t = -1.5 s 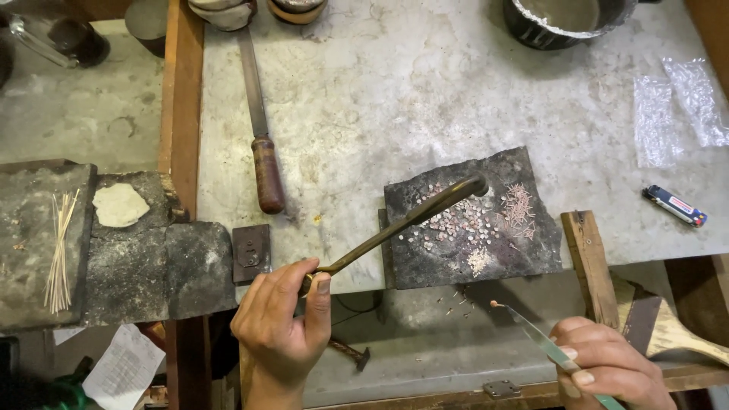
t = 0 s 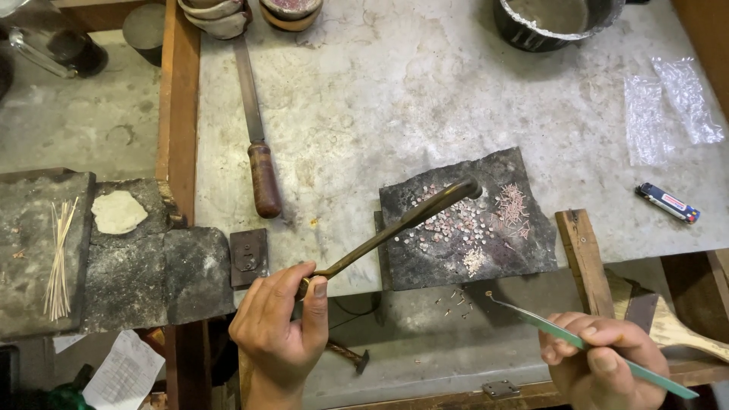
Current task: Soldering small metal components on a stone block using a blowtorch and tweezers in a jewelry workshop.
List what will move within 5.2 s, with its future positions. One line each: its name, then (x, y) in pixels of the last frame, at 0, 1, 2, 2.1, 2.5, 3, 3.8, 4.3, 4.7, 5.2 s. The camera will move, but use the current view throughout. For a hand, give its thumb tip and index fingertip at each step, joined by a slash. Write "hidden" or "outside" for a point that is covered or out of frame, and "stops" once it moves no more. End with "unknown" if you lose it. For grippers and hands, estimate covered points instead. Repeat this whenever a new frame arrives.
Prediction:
long steel tweezers: (587, 346) (587, 339) (561, 352) (558, 353) (546, 353) (542, 350) (513, 333) (502, 326) (489, 324) (489, 325)
tiny copper-colored metal stud: (489, 294) (490, 291) (480, 295) (479, 296) (476, 291) (473, 286) (397, 268) stops
right hand: (600, 354)/(587, 338) (597, 350)/(586, 335) (564, 363)/(564, 358) (562, 366)/(563, 359) (551, 375)/(552, 362) (549, 370)/(548, 360) (494, 325)/(490, 306) (487, 322)/(484, 300) (471, 322)/(468, 302) (469, 321)/(465, 302)

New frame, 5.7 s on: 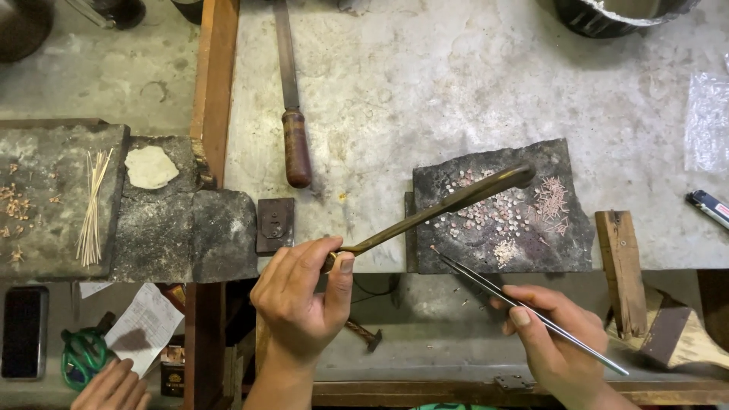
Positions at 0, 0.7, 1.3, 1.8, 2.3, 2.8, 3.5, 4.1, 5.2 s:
brass blowtorch: (426, 214) (387, 259) (352, 271) (349, 271) (354, 274) (344, 274) (349, 274) (342, 271) (341, 272)
long steel tweezers: (531, 312) (547, 330) (523, 305) (522, 310) (519, 302) (519, 309) (516, 302) (507, 305) (509, 300)
left hand: (346, 257)/(340, 243) (314, 310)/(305, 292) (285, 334)/(277, 317) (282, 332)/(274, 315) (287, 331)/(279, 317) (275, 333)/(269, 317) (280, 333)/(273, 319) (274, 332)/(268, 316) (275, 330)/(267, 316)
right hand: (519, 309)/(512, 289) (521, 317)/(521, 301) (501, 302)/(506, 290) (499, 303)/(503, 290) (499, 297)/(503, 283) (495, 303)/(498, 288) (493, 294)/(495, 278) (486, 301)/(490, 286) (491, 294)/(493, 277)

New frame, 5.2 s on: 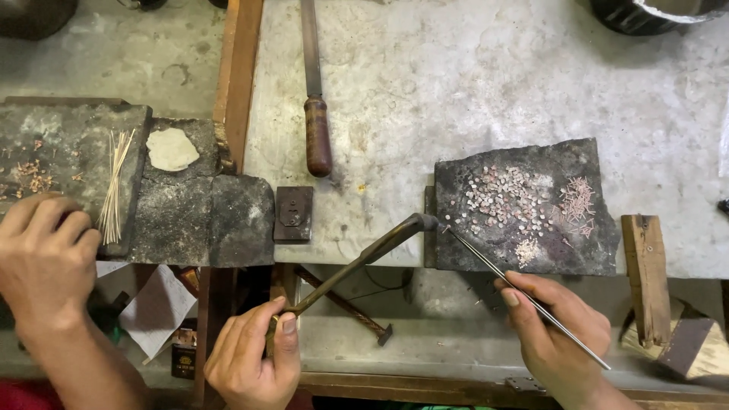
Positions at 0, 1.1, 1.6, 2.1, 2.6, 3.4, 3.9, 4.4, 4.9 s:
brass blowtorch: (358, 262) (355, 262) (371, 269) (390, 280) (398, 283) (396, 283) (394, 284) (395, 284) (400, 284)
long steel tweezers: (529, 298) (525, 296) (586, 321) (588, 331) (585, 331) (576, 325) stops
tiny copper-colored metal stud: (445, 230) (448, 225) (477, 253) stops
left hand: (290, 316)/(282, 302) (286, 317)/(278, 302) (301, 316)/(293, 303) (319, 322)/(311, 305) (329, 322)/(315, 309) (324, 320)/(315, 304) (325, 320)/(315, 305) (326, 320)/(315, 303) (331, 318)/(321, 301)
right hand: (509, 292)/(512, 275) (508, 284)/(508, 268) (551, 310)/(554, 292) (563, 321)/(565, 305) (568, 321)/(570, 315) (565, 319)/(567, 315) stops

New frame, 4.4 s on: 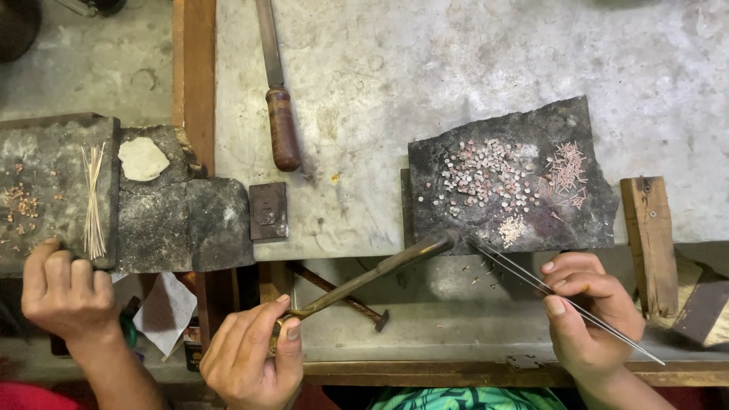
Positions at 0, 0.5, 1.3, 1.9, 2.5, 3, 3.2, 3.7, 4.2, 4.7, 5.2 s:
brass blowtorch: (367, 276) (372, 275) (366, 276) (371, 280) (376, 280) (377, 279) (366, 274) (322, 254) stops
long steel tweezers: (568, 303) (568, 304) (570, 305) (573, 304) (564, 304) (564, 304) (565, 305) (545, 304) (527, 305) (517, 307) (551, 315)
left hand: (294, 319)/(286, 302) (299, 317)/(292, 299) (293, 319)/(285, 303) (295, 320)/(288, 305) (302, 317)/(294, 303) (302, 317)/(295, 300) (296, 315)/(290, 298) (238, 319)/(239, 304) stops
right hand: (555, 297)/(558, 292) (550, 299)/(552, 291) (555, 299)/(557, 292) (558, 297)/(561, 292) (551, 303)/(564, 298) (552, 304)/(564, 297) (552, 304)/(563, 297) (526, 301)/(536, 297) (507, 299)/(516, 297) (501, 306)/(507, 297) (537, 312)/(545, 298)

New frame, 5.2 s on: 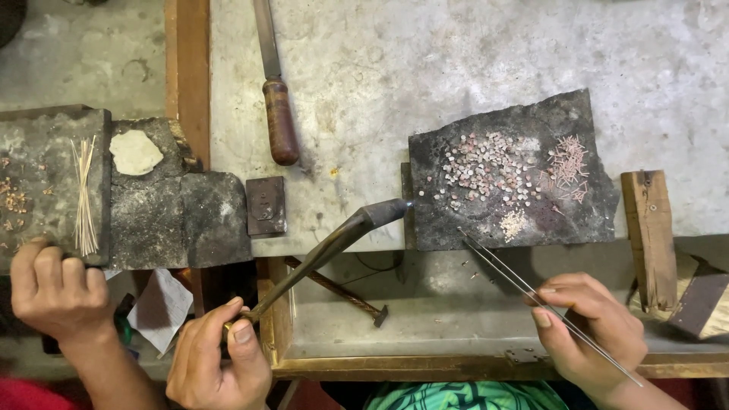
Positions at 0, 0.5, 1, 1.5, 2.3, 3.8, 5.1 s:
brass blowtorch: (319, 253) (318, 255) (323, 249) (325, 249) (329, 249) (321, 258) (338, 265)
long steel tweezers: (551, 310) (555, 314) (576, 326) (583, 330) (583, 332) (529, 299) (536, 296)
tiny copper-colored metal stud: (460, 229) (478, 240) (510, 246) (509, 248) (511, 252) (443, 219) (457, 219)
left hand: (238, 320)/(236, 302) (238, 321)/(238, 304) (245, 316)/(244, 299) (250, 316)/(247, 296) (253, 316)/(250, 297) (246, 320)/(245, 305) (267, 316)/(262, 301)
right hand: (538, 307)/(545, 293) (538, 297)/(538, 291) (579, 346)/(585, 331) (600, 359)/(590, 338) (603, 361)/(601, 340) (512, 294)/(520, 282) (518, 292)/(525, 280)

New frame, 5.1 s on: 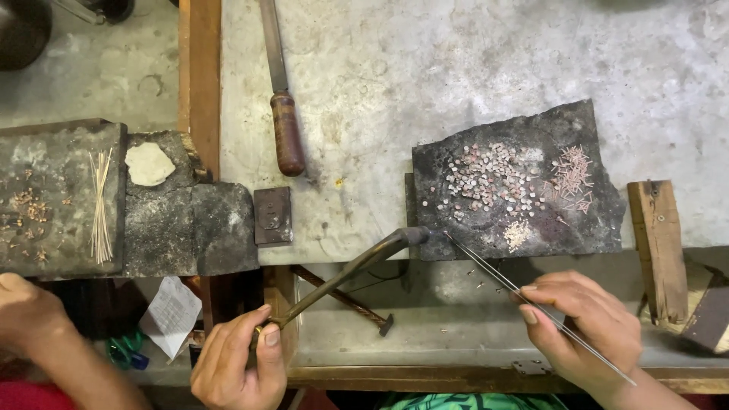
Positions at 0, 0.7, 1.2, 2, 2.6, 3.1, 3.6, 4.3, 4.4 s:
brass blowtorch: (342, 276) (358, 278) (361, 278) (363, 278) (370, 276) (370, 276) (364, 279) stops
long steel tweezers: (540, 309) (567, 311) stops
left hand: (272, 326)/(268, 311) (290, 322)/(283, 303) (295, 319)/(288, 304) (296, 319)/(289, 302) (299, 317)/(292, 300) (301, 316)/(294, 299) (294, 318)/(288, 302) stops
right hand: (522, 304)/(529, 292) (550, 306)/(553, 296) (551, 301)/(552, 290) stops

